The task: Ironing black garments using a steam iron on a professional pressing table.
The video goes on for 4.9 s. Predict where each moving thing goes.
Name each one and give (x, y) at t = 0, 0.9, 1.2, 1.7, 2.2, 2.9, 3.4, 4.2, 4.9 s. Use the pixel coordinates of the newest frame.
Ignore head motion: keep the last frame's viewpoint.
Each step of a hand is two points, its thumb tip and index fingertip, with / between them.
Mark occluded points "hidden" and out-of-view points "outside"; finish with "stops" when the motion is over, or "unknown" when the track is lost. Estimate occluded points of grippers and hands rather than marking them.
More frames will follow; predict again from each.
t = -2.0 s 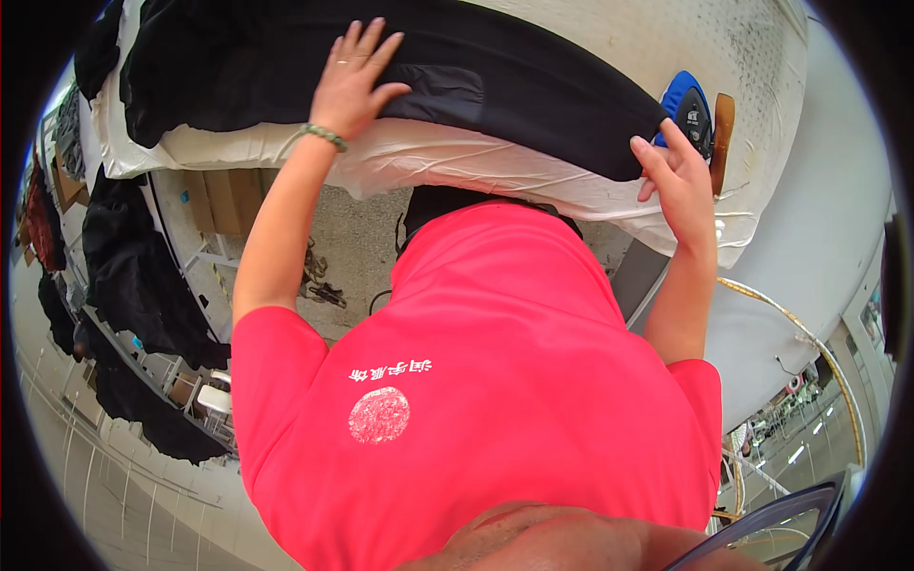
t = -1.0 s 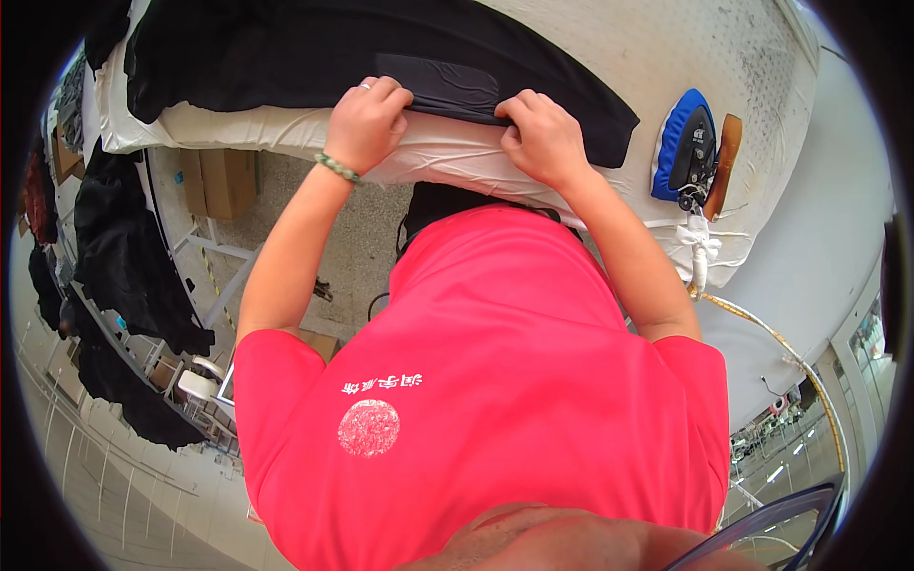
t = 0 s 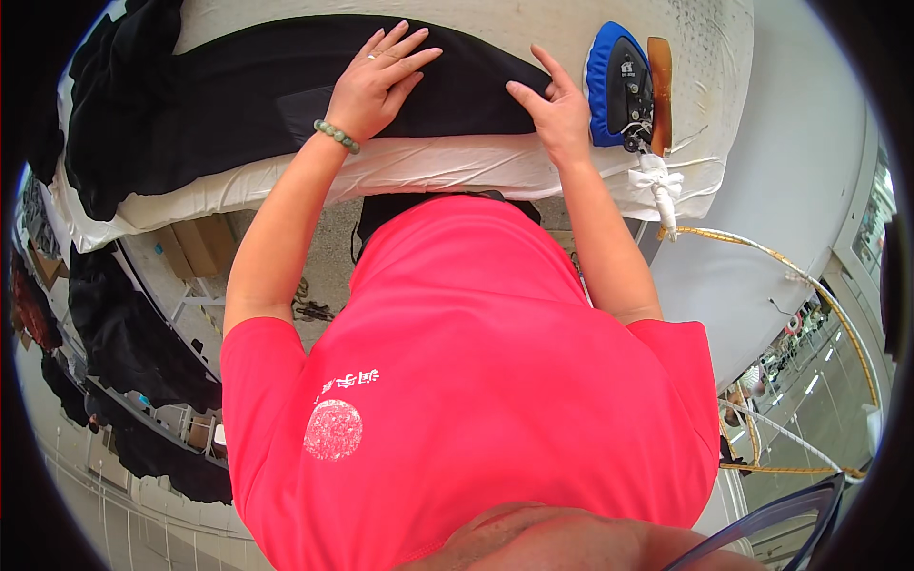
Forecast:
black garment with sleeve patches: (264, 100) (273, 97) (261, 101) (240, 110) (254, 107) (254, 107) (254, 107) (225, 135) (217, 139)
blue steam iron with wooden handle: (626, 89) (626, 89) (626, 89) (626, 89) (626, 89) (626, 89) (623, 81) (307, 65) (498, 61)
left hand: (419, 71)/(441, 49) (432, 55)/(432, 51) (476, 78)/(494, 57) (333, 41)/(308, 9) (411, 82)/(420, 43) (528, 122)/(539, 74) (507, 136)/(506, 82) (187, 173)/(191, 180) (182, 198)/(185, 201)
right hand: (514, 86)/(536, 55) (521, 80)/(530, 61) (533, 85)/(549, 63) (467, 103)/(487, 52) (443, 104)/(452, 56) (622, 87)/(665, 59) (637, 74)/(646, 91) (302, 54)/(324, 30) (505, 69)/(519, 29)

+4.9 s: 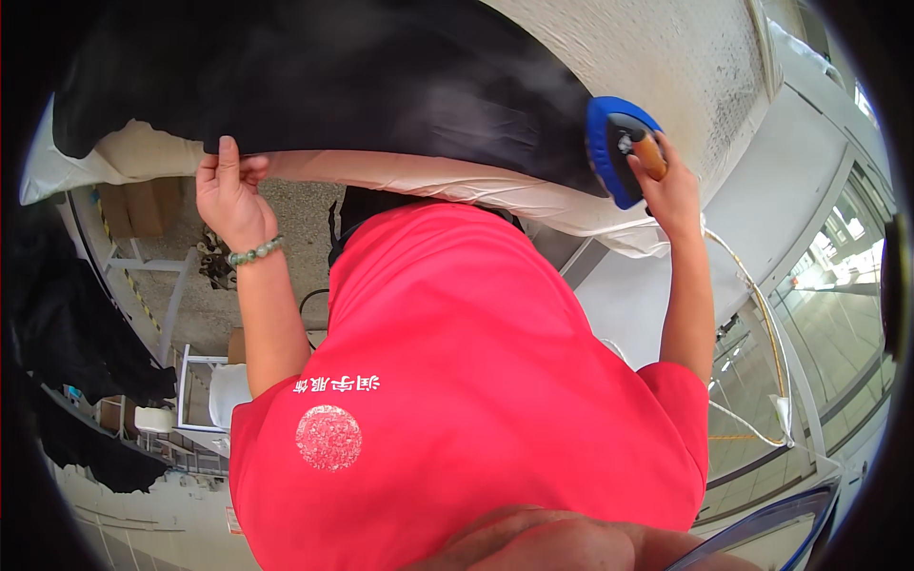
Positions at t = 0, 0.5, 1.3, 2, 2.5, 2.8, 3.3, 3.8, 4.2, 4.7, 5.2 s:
black garment with sleeve patches: (307, 79) (375, 99) (375, 99) (357, 92) (344, 78) (337, 69) (449, 318) (413, 64) (349, 61) (372, 17) (484, 127)
blue steam iron with wooden handle: (626, 148) (649, 128) (650, 127) (531, 78) (672, 148) (677, 155) (691, 177) (691, 177) (677, 154) (675, 165) (691, 176)
left hand: (233, 143)/(229, 148) (494, 158)/(503, 122) (518, 120)/(473, 72) (289, 123)/(273, 128) (249, 129)/(252, 116) (240, 105)/(262, 83) (141, 379)/(134, 291) outside (187, 91)/(139, 106) unknown
right hand: (633, 161)/(649, 135) (666, 132)/(673, 131) (664, 130)/(672, 113) (547, 109)/(551, 63) (682, 145)/(683, 154) (681, 153)/(708, 149) (644, 218)/(648, 204) (693, 181)/(718, 181) (688, 153)/(696, 158) (693, 166)/(699, 169) (682, 98)/(688, 80)

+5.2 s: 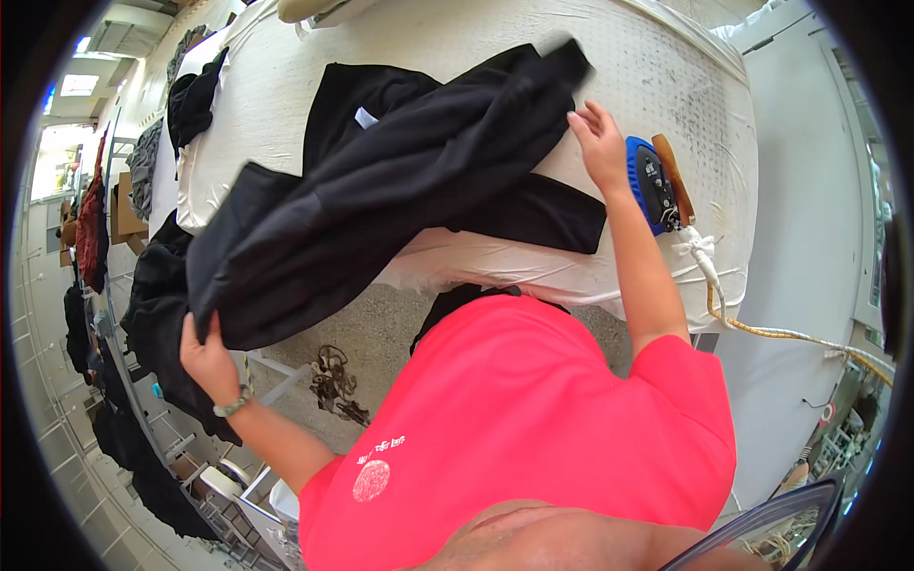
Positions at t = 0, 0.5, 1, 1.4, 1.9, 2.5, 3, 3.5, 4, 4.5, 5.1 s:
black garment with sleeve patches: (386, 186) (378, 192) (261, 146) (318, 146) (324, 130) (304, 132) (365, 131) (360, 128) (343, 137) (332, 137) (328, 136)
left hand: (211, 314)/(204, 305) (187, 315)/(183, 303) (148, 55)/(135, 62) (352, 100)/(358, 84) (299, 75)/(298, 69) (193, 77)/(188, 76) (370, 60)/(361, 61) (340, 152)/(350, 158) (360, 177)/(356, 181) (395, 177)/(403, 173) (416, 213)/(425, 199)
right hand: (574, 115)/(586, 101) (584, 88)/(581, 71) (611, 179)/(616, 171) (583, 229)/(589, 242) (600, 189)/(623, 181) (582, 219)/(598, 194) (598, 240)/(620, 242) (584, 246)/(620, 232) (561, 238)/(575, 221) (498, 217)/(504, 209) (458, 232)/(464, 216)

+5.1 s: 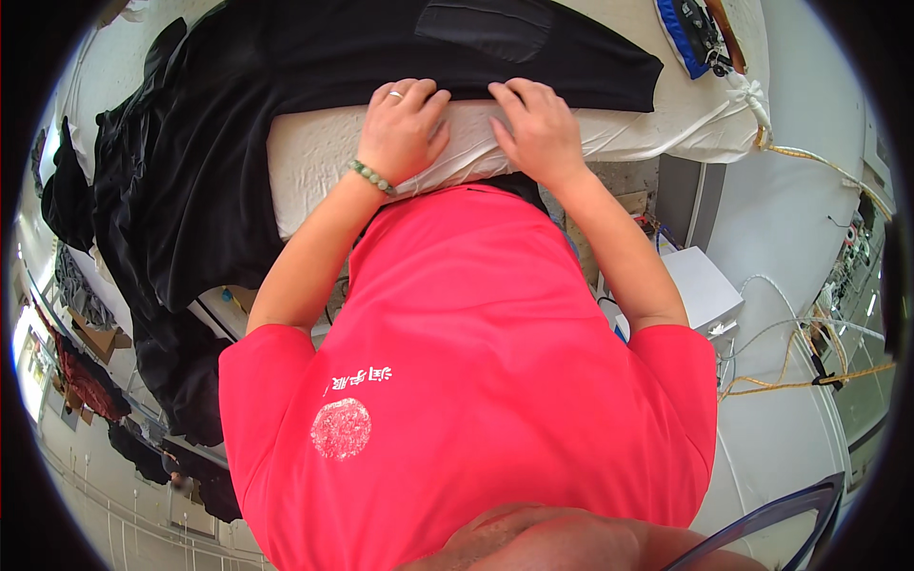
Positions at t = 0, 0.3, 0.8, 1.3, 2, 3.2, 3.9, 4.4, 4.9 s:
black garment with sleeve patches: (257, 86) (246, 97) (269, 76) (332, 27) (272, 33) (257, 67) (225, 100) (267, 63) (302, 35)
left hand: (440, 117)/(448, 95) (382, 80)/(389, 68) (241, 10)/(235, 0) outside (292, 77)/(301, 85) (424, 76)/(432, 62) (314, 86)/(326, 67) (383, 20)/outside (376, 20)/outside
right hand: (506, 120)/(510, 100) (504, 96)/(504, 72) (644, 61)/(666, 60) (651, 71)/(660, 82) (639, 75)/(650, 60) (506, 99)/(505, 69) (480, 102)/(466, 69) (465, 81)/(465, 45) (674, 81)/(676, 68)

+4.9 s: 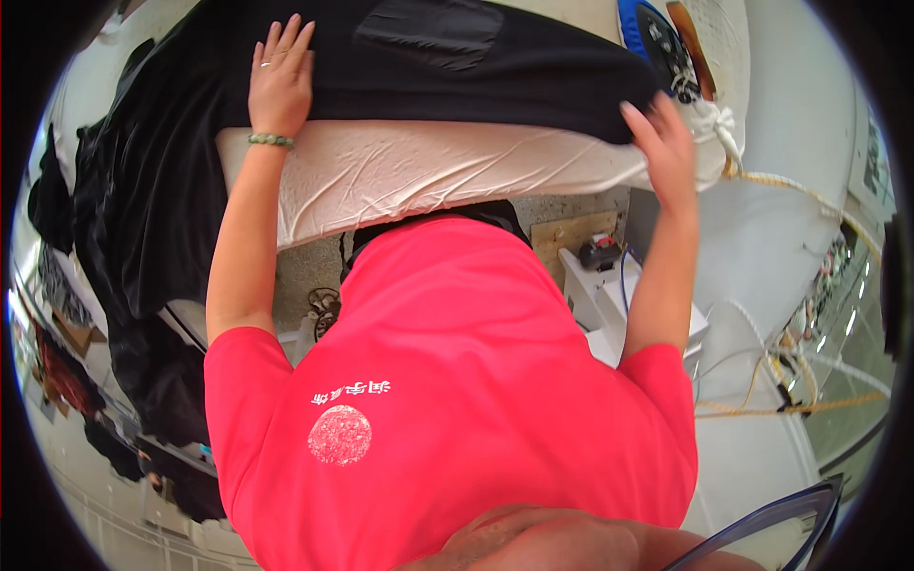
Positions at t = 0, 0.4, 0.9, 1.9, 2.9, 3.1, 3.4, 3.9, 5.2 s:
black garment with sleeve patches: (236, 86) (231, 95) (249, 93) (250, 92) (222, 123) (202, 141) (202, 144) (450, 72) (450, 72)
blue steam iron with wooden handle: (663, 50) (663, 50) (663, 50) (663, 50) (663, 50) (663, 50) (663, 50) (663, 50) (650, 28)
left hand: (321, 52)/(311, 20) (582, 112)/(586, 66) (466, 106)/(451, 60) (453, 94)/(459, 88) (420, 115)/(404, 91) (486, 133)/(487, 106) (398, 110)/(387, 88) (458, 144)/(454, 121) (593, 151)/(605, 116)
right hand: (626, 113)/(633, 97) (600, 105)/(598, 93) (584, 107)/(596, 87) (568, 110)/(571, 107) (565, 146)/(559, 112) (567, 144)/(561, 110) (562, 134)/(553, 104) (419, 79)/(397, 53) (656, 24)/(662, 30)

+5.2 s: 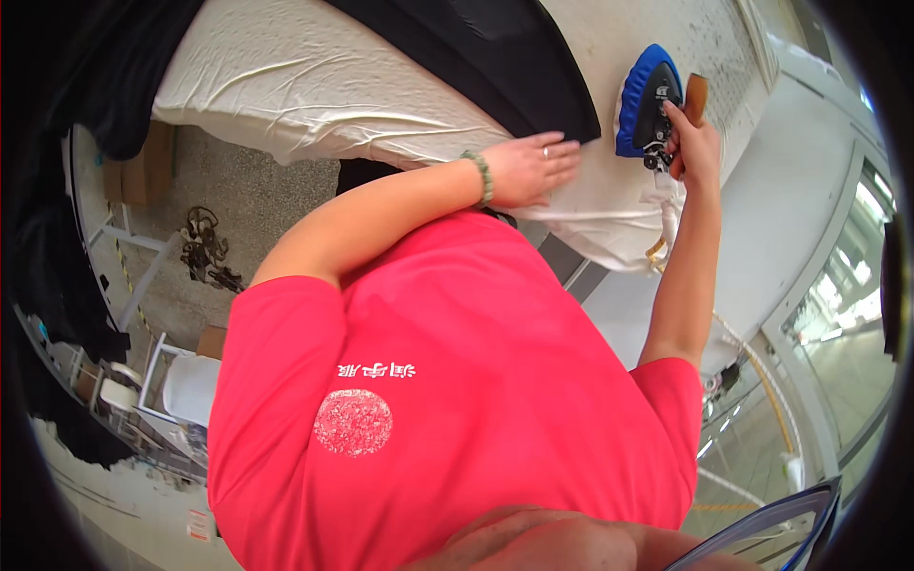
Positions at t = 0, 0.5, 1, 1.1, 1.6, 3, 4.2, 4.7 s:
black garment with sleeve patches: (471, 50) (471, 50) (471, 50) (471, 50) (471, 50) hidden outside outside
blue steam iron with wooden handle: (657, 106) (529, 87) outside outside outside (667, 120) (667, 120) hidden
left hand: (539, 177)/(571, 151) (426, 110)/(447, 67) (276, 4)/outside (272, 4)/outside (226, 6)/outside unknown
right hand: (667, 103)/(668, 113) (551, 96)/(571, 67) outside outside outside (551, 99)/(580, 77) (803, 202)/(778, 152) (860, 257)/(854, 232)

